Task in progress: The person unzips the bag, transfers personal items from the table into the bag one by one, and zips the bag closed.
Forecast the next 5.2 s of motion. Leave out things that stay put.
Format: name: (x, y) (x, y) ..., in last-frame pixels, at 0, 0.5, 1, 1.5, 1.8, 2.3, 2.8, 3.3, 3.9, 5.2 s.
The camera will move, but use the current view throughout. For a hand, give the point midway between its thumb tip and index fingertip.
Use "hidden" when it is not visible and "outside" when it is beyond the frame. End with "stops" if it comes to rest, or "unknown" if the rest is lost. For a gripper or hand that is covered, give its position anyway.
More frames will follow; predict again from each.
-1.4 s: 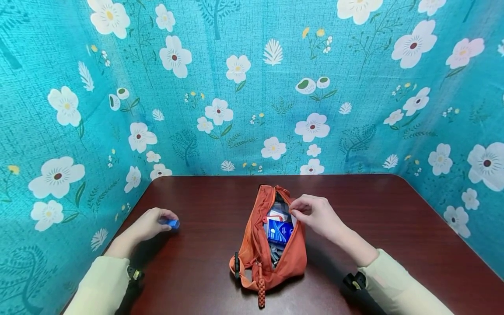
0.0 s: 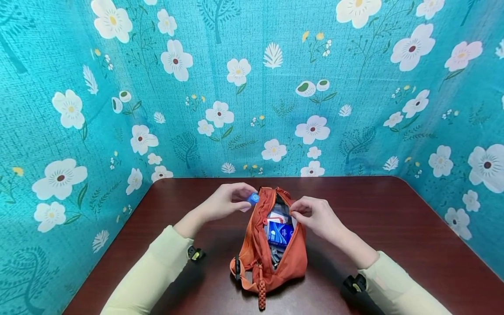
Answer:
small blue and pink lipstick tube: (253, 199) (271, 199) (279, 215) (282, 219) stops
left hand: (258, 200) (274, 199) (279, 215) (286, 221) (285, 224) (274, 193) (276, 193) (274, 198) (271, 191) (276, 190)
right hand: (295, 214) (295, 213) (295, 213) (296, 213) (295, 214) (295, 214) (298, 215) (298, 215) (295, 215) (280, 187)

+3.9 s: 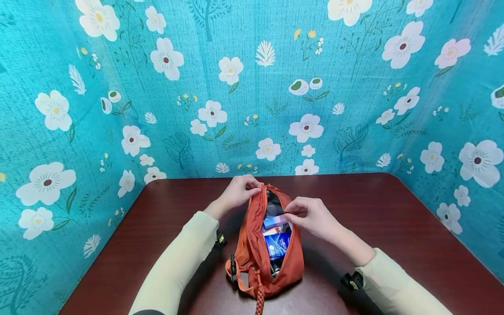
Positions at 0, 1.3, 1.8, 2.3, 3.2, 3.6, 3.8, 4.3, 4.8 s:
right hand: (289, 215) (274, 187) (276, 186) (278, 186) (276, 186) (279, 190) (280, 192) (283, 201) (284, 203)

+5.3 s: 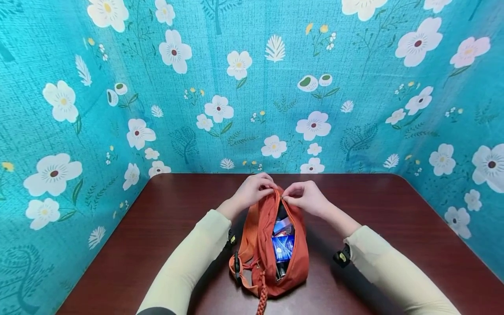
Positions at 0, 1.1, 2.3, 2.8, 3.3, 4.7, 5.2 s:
left hand: (280, 191) (278, 188) (283, 206) (285, 213) (283, 204) (279, 202) (277, 215)
right hand: (288, 199) (292, 220) (291, 229) (293, 231) (292, 228) (295, 241) (298, 213)

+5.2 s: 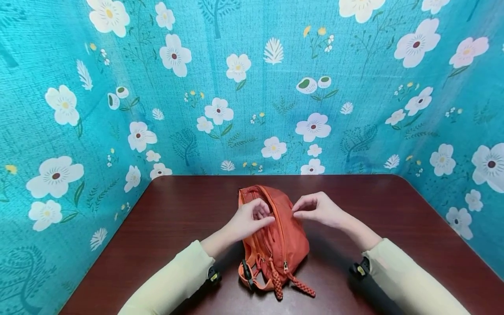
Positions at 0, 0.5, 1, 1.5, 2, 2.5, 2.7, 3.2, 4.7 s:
orange zippered bag: (273, 235) (274, 235) (273, 236) (273, 236) (272, 235) (269, 236) (269, 236) (264, 230) hidden
left hand: (276, 216) (282, 226) (284, 223) (280, 224) (278, 222) (274, 224) (272, 224) (263, 214) unknown
right hand: (298, 214) (291, 194) (286, 196) (290, 198) (278, 194) (276, 198) (279, 201) (292, 204) unknown

